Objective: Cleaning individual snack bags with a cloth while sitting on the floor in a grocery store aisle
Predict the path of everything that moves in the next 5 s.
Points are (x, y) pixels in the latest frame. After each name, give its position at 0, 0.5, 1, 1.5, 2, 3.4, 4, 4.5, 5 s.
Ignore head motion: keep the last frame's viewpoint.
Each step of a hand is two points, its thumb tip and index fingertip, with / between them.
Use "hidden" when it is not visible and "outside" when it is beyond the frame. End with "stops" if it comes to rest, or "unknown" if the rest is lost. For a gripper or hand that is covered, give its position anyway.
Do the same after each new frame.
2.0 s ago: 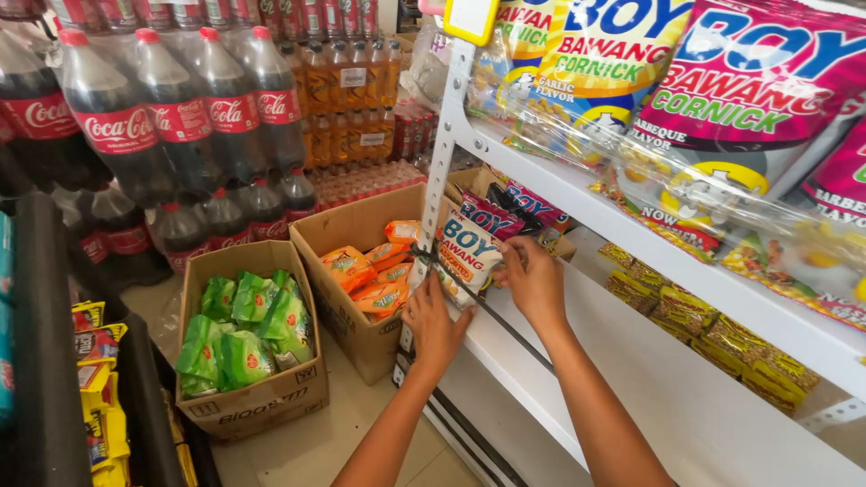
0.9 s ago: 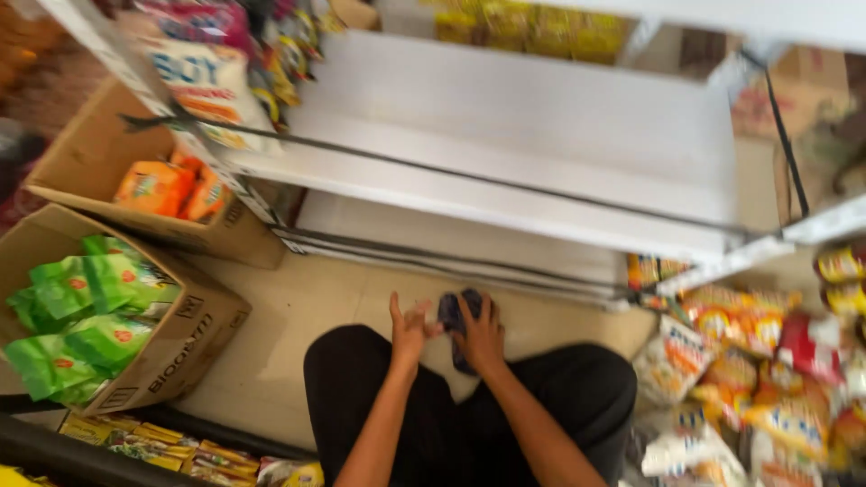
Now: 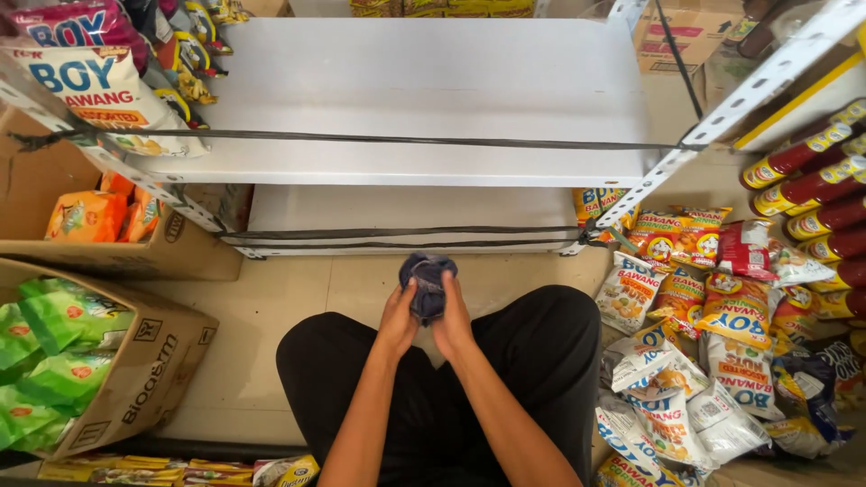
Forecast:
dark blue patterned cloth: (428, 284) (484, 290) (585, 302) (714, 319) (537, 315) (461, 278) (487, 287) (470, 262) (473, 281)
white Boy Bawang assorted nuts bag: (643, 363) (643, 363) (643, 363) (680, 299) (485, 321) (460, 340) (466, 332) (456, 325) (454, 319)
left hand: (415, 282)/(417, 272) (432, 288)/(431, 279) (412, 280)/(409, 269) (444, 281)/(448, 256) (483, 321)/(466, 300) (443, 318)/(441, 321) (462, 318)/(460, 297) (463, 284)/(455, 304) (434, 292)/(439, 297)
right hand: (451, 273)/(445, 263) (474, 268)/(480, 270) (671, 382)/(665, 341) (712, 308)/(726, 307) (514, 293)/(516, 296) (413, 305)/(430, 280) (491, 301)/(483, 276) (462, 272)/(461, 244) (461, 299)/(467, 282)

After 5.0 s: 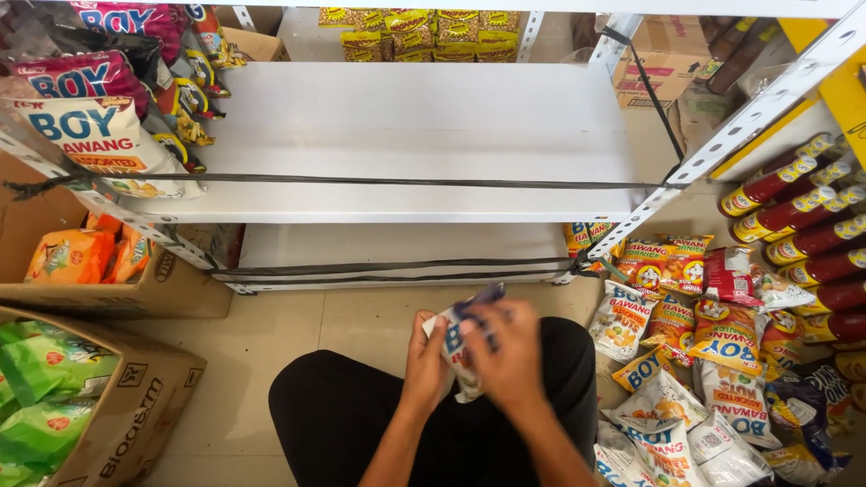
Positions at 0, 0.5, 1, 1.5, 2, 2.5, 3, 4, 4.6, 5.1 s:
dark blue patterned cloth: (476, 311) (480, 317) (499, 326) (451, 314) (460, 313) (459, 343) (445, 376) (464, 386) (491, 350) (486, 342)
white Boy Bawang assorted nuts bag: (456, 349) (457, 343) (469, 357) (426, 341) (429, 340) (416, 329) (403, 323) (407, 330) (420, 339) (409, 348)
left hand: (438, 322)/(443, 327) (429, 340)/(433, 344) (437, 342)/(435, 349) (424, 330)/(449, 322) (417, 336)/(446, 323) (400, 337)/(433, 319) (373, 340)/(402, 310) (436, 349)/(421, 322) (447, 359)/(437, 331) (433, 360)/(420, 337)
right hand: (466, 329)/(471, 312) (468, 319)/(468, 310) (489, 294)/(481, 289) (445, 316)/(449, 295) (456, 312)/(462, 289) (458, 337)/(461, 315) (449, 362)/(450, 346) (456, 354)/(457, 335) (488, 309)/(482, 313) (486, 310)/(500, 294)

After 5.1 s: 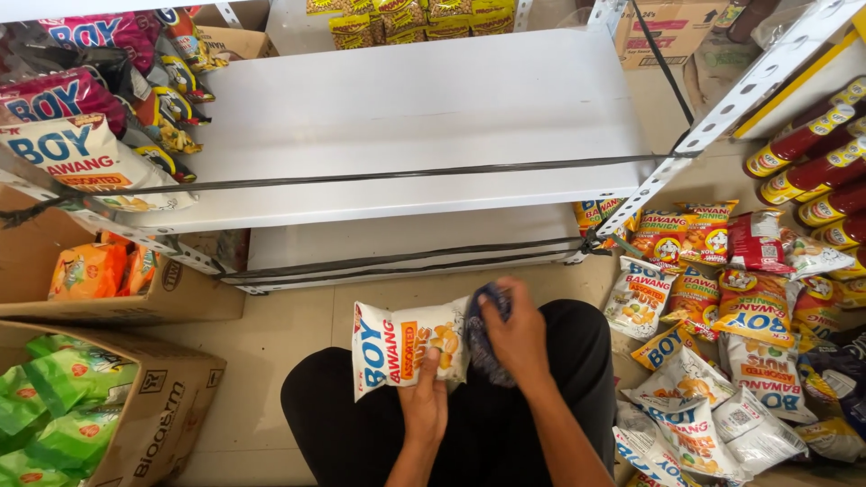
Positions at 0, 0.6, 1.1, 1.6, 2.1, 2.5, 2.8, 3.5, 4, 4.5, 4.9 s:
dark blue patterned cloth: (487, 335) (467, 333) (499, 345) (457, 337) (460, 333) (517, 367) (515, 377) (469, 357) (467, 367) (519, 300) (468, 338)
white Boy Bawang assorted nuts bag: (410, 345) (411, 343) (433, 337) (430, 321) (447, 315) (452, 341) (448, 335) (467, 322) (450, 333) (495, 375) (462, 346)
left hand: (435, 357)/(421, 333) (443, 357)/(432, 332) (462, 361)/(454, 340) (402, 341)/(444, 329) (433, 341)/(456, 324) (428, 349)/(451, 334) (416, 329)/(411, 313) (420, 339)/(430, 318) (412, 337)/(450, 326) (457, 339)/(493, 330) (422, 337)/(458, 329)
right hand: (485, 303)/(499, 285) (466, 311)/(465, 302) (493, 313)/(494, 309) (437, 384)/(423, 357) (433, 389)/(429, 353) (502, 323)/(489, 291) (481, 359)/(490, 303) (450, 368)/(442, 326) (462, 358)/(450, 334) (519, 301)/(530, 285) (462, 365)/(450, 350)

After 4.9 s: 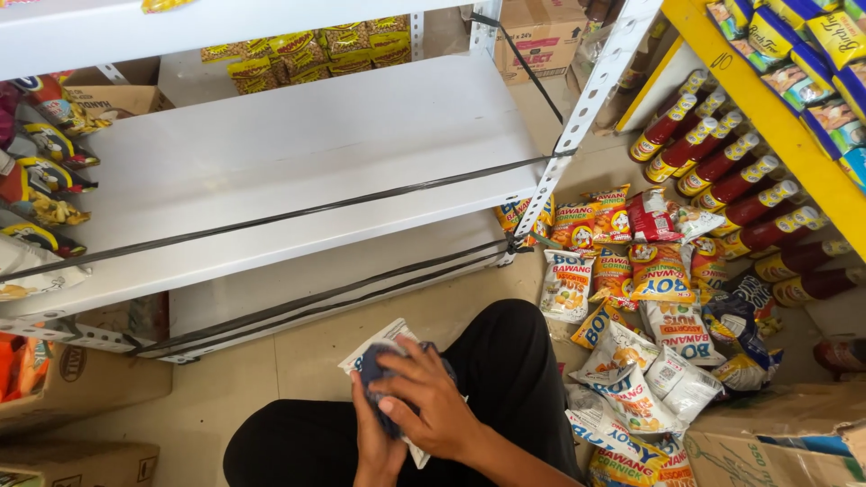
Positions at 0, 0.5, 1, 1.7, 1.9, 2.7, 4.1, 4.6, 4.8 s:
dark blue patterned cloth: (390, 373) (402, 349) (404, 359) (397, 368) (389, 376) (392, 402) (448, 333) (383, 370) (389, 379)
white Boy Bawang assorted nuts bag: (396, 379) (396, 395) (397, 400) (383, 373) (392, 379) (379, 372) (412, 375) (459, 356) (446, 359)
left hand: (353, 380)/(391, 363) (357, 388)/(396, 362) (358, 382)/(390, 359) (350, 383)/(390, 365) (355, 385)/(390, 364) (343, 381)/(386, 360) (378, 391)/(392, 354) (417, 391)/(407, 363) (416, 393)/(402, 365)
right hand: (386, 403)/(375, 390) (397, 352)/(398, 324) (407, 372)/(400, 341) (386, 420)/(374, 382) (387, 408)/(376, 394) (393, 424)/(387, 404) (441, 313)/(437, 289) (395, 379)/(376, 356) (383, 404)/(359, 389)

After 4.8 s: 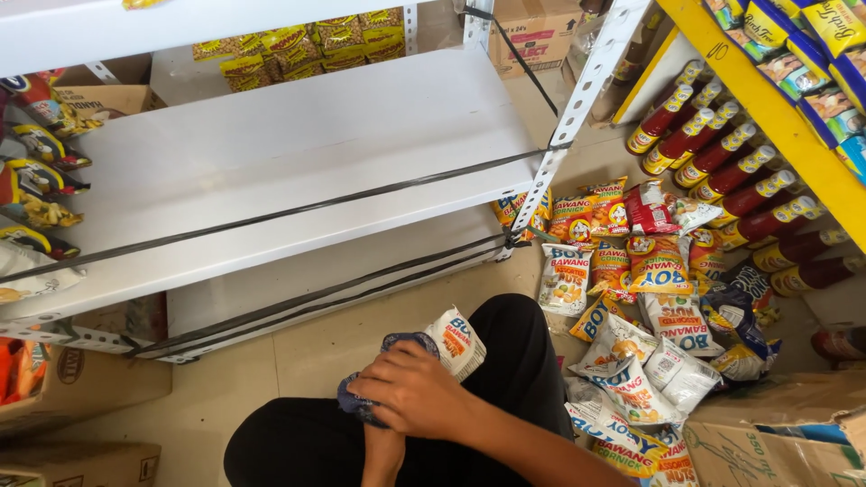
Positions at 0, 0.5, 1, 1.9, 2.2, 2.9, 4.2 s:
dark blue patterned cloth: (383, 376) (402, 356) (432, 362) (426, 368) (404, 404) (426, 392) (440, 361)
white Boy Bawang assorted nuts bag: (441, 354) (392, 389) (400, 387) (403, 392) (411, 407) (425, 435) (415, 415)
left hand: (411, 390)/(397, 362) (407, 394)/(394, 369) (406, 399)/(394, 367) (385, 396)/(372, 355) (432, 430)/(419, 406) (421, 422)/(414, 378) (421, 416)/(406, 385)
right hand: (378, 402)/(353, 387) (412, 361)/(401, 345) (423, 360)/(427, 343) (431, 367)/(428, 348) (412, 406)/(404, 393) (425, 391)/(418, 366) (452, 359)/(435, 335)

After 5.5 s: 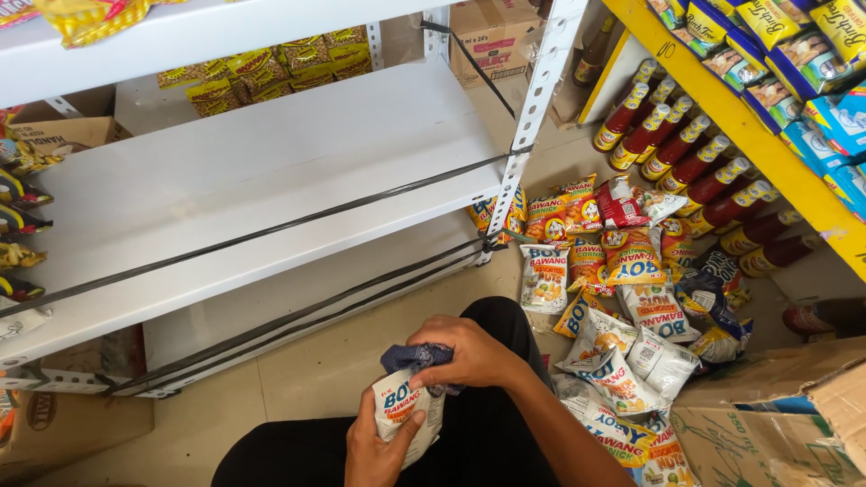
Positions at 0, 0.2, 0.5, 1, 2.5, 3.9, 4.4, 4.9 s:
dark blue patterned cloth: (419, 361) (425, 356) (397, 350) (368, 357) (402, 369) (361, 387) (396, 361) (406, 344)
white Boy Bawang assorted nuts bag: (407, 413) (410, 412) (404, 416) (365, 401) (351, 393) (333, 403) (354, 398) (358, 379)
left hand: (422, 418)/(395, 390) (424, 423)/(398, 394) (409, 418)/(399, 388) (337, 398)/(371, 366) (303, 408)/(342, 365) (293, 423)/(333, 377) (310, 411)/(347, 370) (398, 406)/(380, 372)
right hand: (415, 388)/(414, 356) (412, 356)/(420, 350) (380, 350)/(394, 348) (377, 380)/(372, 348) (401, 354)/(394, 339) (362, 394)/(357, 367) (388, 352)/(391, 352) (404, 328)/(405, 335)

